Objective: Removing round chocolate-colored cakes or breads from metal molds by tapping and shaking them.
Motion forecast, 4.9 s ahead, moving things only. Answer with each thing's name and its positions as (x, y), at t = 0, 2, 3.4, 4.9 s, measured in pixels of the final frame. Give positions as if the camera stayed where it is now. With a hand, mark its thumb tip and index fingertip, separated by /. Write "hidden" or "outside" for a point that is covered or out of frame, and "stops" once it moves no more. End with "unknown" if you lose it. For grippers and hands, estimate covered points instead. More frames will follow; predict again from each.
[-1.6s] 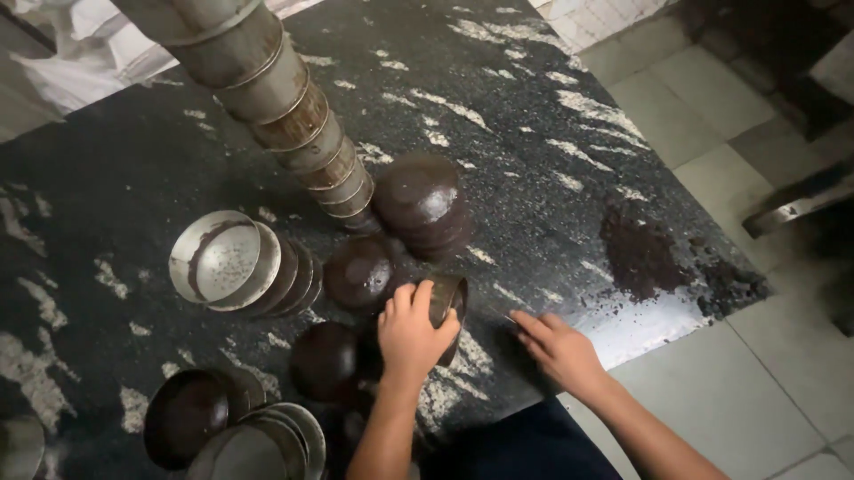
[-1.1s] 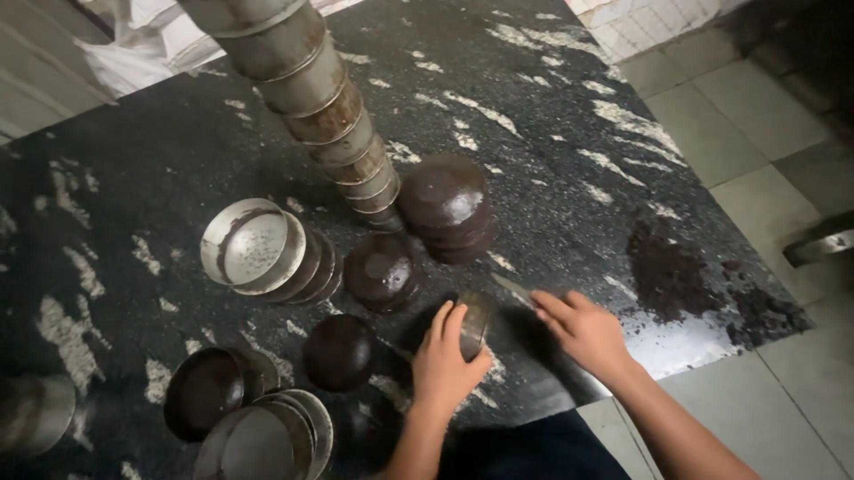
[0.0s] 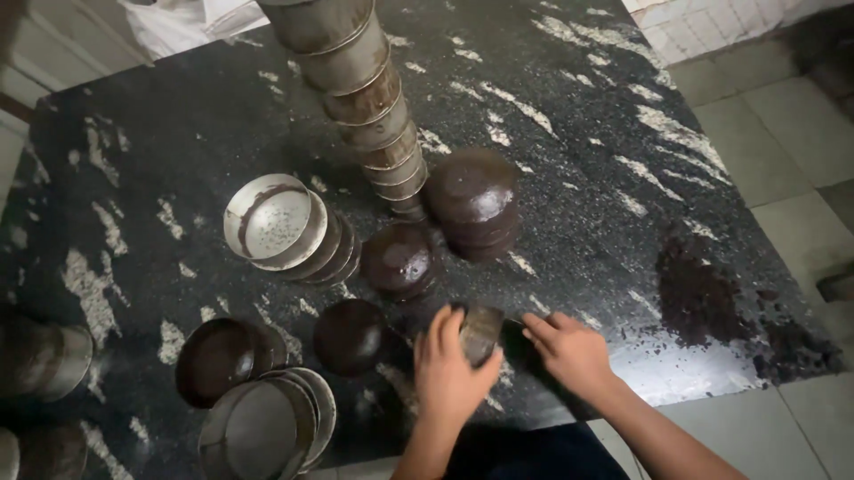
black-handled knife: (518, 321) (483, 373) stops
dark round metal mold: (479, 335) (309, 424) (240, 445) (226, 453)
round chocolate cake: hidden hidden (346, 282) (381, 273)
left hand: (495, 354)/(456, 312) outside/(265, 459) outside/(274, 474) (342, 270)/(348, 262)
right hand: (527, 335)/(525, 318) (451, 447)/(428, 413) (336, 285)/(341, 237) (391, 262)/(412, 237)

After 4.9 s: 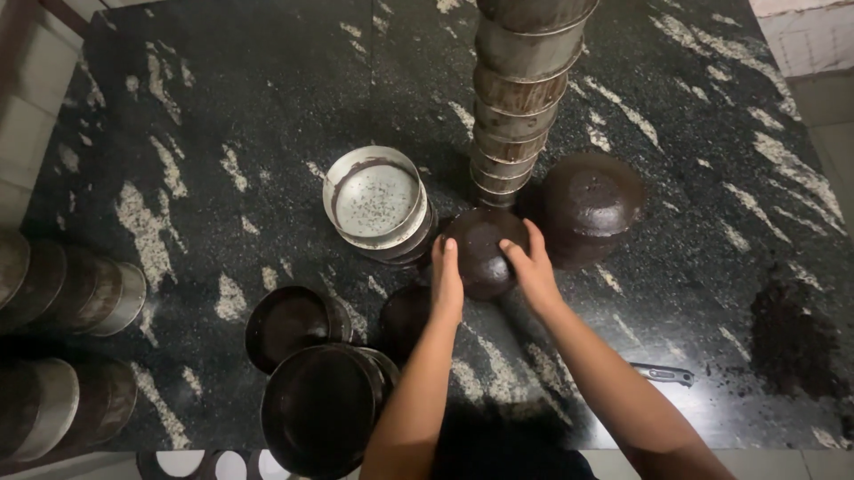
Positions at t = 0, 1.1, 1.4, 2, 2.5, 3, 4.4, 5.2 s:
round chocolate cake: (406, 317) (406, 317) (406, 317) (429, 324) (432, 331) (487, 238) (481, 231) (481, 231)
left hand: (446, 242)/(441, 233) (413, 297)/(387, 287) (419, 298)/(392, 290) (407, 305)/(382, 309) (415, 319)/(394, 318) (452, 240)/(437, 222) (438, 260)/(432, 243) (400, 314)/(450, 290)
right hand: (505, 242)/(522, 218) (535, 276)/(545, 254) (509, 248)/(528, 223) (506, 318)/(511, 298) (449, 335)/(464, 300) (511, 224)/(532, 182) (557, 244)/(553, 222) (578, 324)/(590, 296)

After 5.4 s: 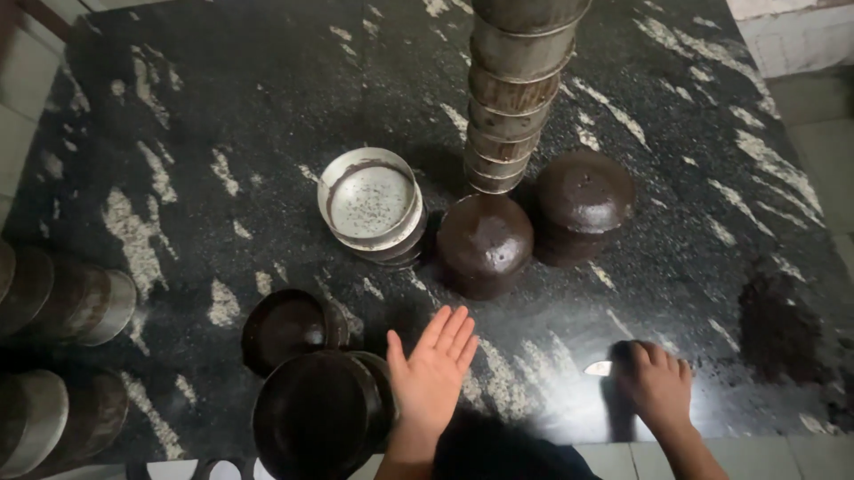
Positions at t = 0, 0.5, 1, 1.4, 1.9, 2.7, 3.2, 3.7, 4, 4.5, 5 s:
black-handled knife: (608, 369) (639, 360) (473, 410) (508, 402) (493, 423) (450, 416) stops
dark round metal mold: (315, 416) (315, 416) (315, 416) (315, 416) (315, 416) (300, 396) (293, 396) (296, 407) (294, 402) (301, 403) (324, 399)
stack of empty metal molds: (379, 389) (379, 389) (379, 389) (379, 389) (379, 389) (332, 443) (318, 451) (316, 461) (313, 458) (319, 457) (340, 456)
left hand: (389, 331)/(451, 308) (424, 342)/(481, 333) (413, 354)/(473, 352) (439, 416)/(449, 406) (351, 461)/(356, 456) (239, 431)/(281, 395) (246, 420)/(290, 390) (245, 429)/(277, 399) (257, 426)/(285, 395) (263, 424)/(296, 396) (285, 405)/(313, 382)
right hand: (621, 371)/(632, 343) (638, 387)/(640, 360) (471, 413)/(481, 408) (524, 405)/(536, 394) (505, 416)/(510, 390) (355, 362)/(341, 360) (331, 374)/(340, 345) (337, 376)/(340, 349) (324, 370)/(323, 349) (333, 372)/(337, 347) (356, 362)/(348, 368)

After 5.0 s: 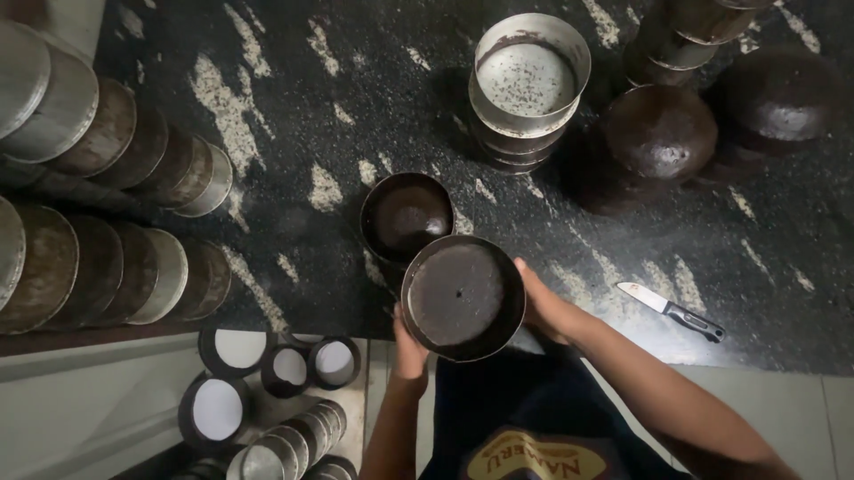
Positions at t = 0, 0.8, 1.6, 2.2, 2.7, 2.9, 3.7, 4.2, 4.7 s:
black-handled knife: (669, 309) (669, 309) (669, 309) (669, 309) (753, 295) (787, 291) (741, 320) (797, 308) (744, 267)
dark round metal mold: (462, 296) (301, 318) (384, 106) (386, 81) stops
stack of empty metal molds: (464, 353) (366, 314) (395, 169) (411, 131) stops
tarnished round metal mold: (407, 217) (407, 217) (407, 217) (440, 242) (488, 236) (506, 238) (625, 245) (692, 259) (682, 283)
round chocolate cake: (407, 217) (407, 217) (407, 217) (440, 242) (488, 236) (505, 237) (624, 242) hidden hidden
left hand: (397, 303)/(421, 284) (281, 348)/(270, 335) (330, 112)/(353, 114) (395, 230)/(407, 220) (431, 235)/(421, 231) (442, 248)/(441, 249) (517, 245)/(483, 215) (628, 274)/(621, 230) (612, 316)/(619, 267)
right hand: (521, 258)/(486, 268) (340, 252)/(330, 265) (444, 85)/(414, 107) (621, 306)/(643, 280) (698, 326)/(701, 302) (702, 325)/(711, 301) (693, 318)/(698, 305) (687, 319)/(689, 292) (654, 279)/(656, 259)

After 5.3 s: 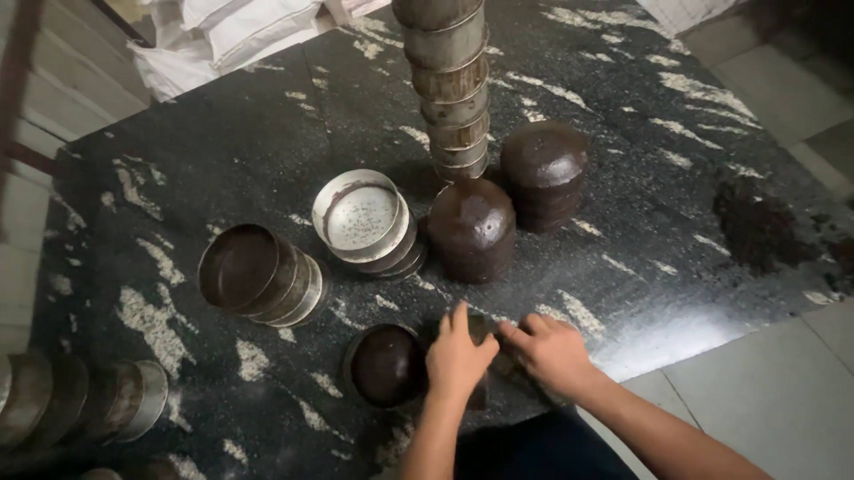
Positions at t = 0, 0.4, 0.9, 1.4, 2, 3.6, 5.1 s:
black-handled knife: (498, 327) (518, 338) (525, 330) (560, 332) (560, 332) (536, 364) (499, 332)
tarnished round metal mold: (478, 344) (478, 371) (491, 353) (468, 368) (497, 372) (305, 422) (302, 419)
pale round metal mold: (387, 365) (387, 365) (387, 365) (387, 365) (387, 365) (387, 365) (463, 346)
left hand: (495, 343)/(460, 303) (484, 419)/(462, 386) (500, 387)/(465, 338) (458, 392)/(442, 362) (518, 455)/(483, 395) (314, 443)/(308, 450) (470, 352)/(446, 326)
right hand: (516, 346)/(500, 326) (524, 346)/(522, 334) (531, 333)/(527, 320) (489, 333)/(485, 317) (562, 321)/(490, 319) (549, 351)/(539, 323) (515, 351)/(513, 325)

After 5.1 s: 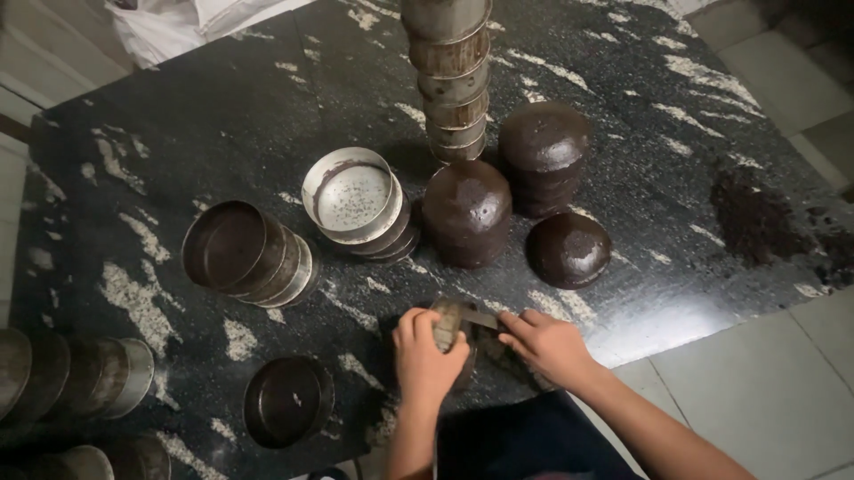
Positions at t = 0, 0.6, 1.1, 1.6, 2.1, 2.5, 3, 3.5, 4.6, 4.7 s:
black-handled knife: (488, 320) (489, 319) (482, 313) (475, 322) (489, 328) (497, 326) (512, 322) (512, 322) hidden hidden
pale round metal mold: (451, 333) (451, 357) (450, 350) (438, 345) (456, 366) (444, 368) (408, 361) (399, 354) (358, 380) (359, 378)
round chocolate cake: hidden hidden hidden hidden hidden hidden hidden (483, 362) (418, 291) (418, 291)
left hand: (457, 339)/(434, 311) (460, 399)/(429, 375) (463, 384)/(426, 338) (461, 358)/(407, 310) (463, 409)/(423, 362) (447, 407)/(423, 364) (398, 441)/(363, 371) (406, 419)/(379, 364) (341, 417)/(337, 412) (342, 417)/(334, 414)
right hand: (503, 339)/(502, 312) (496, 329)/(495, 317) (491, 318)/(490, 306) (482, 338)/(483, 318) (491, 331)/(495, 321) (481, 334)/(489, 313) (501, 317)/(439, 283) (484, 301)/(423, 320) (531, 339)/(524, 314) (533, 342)/(529, 320)

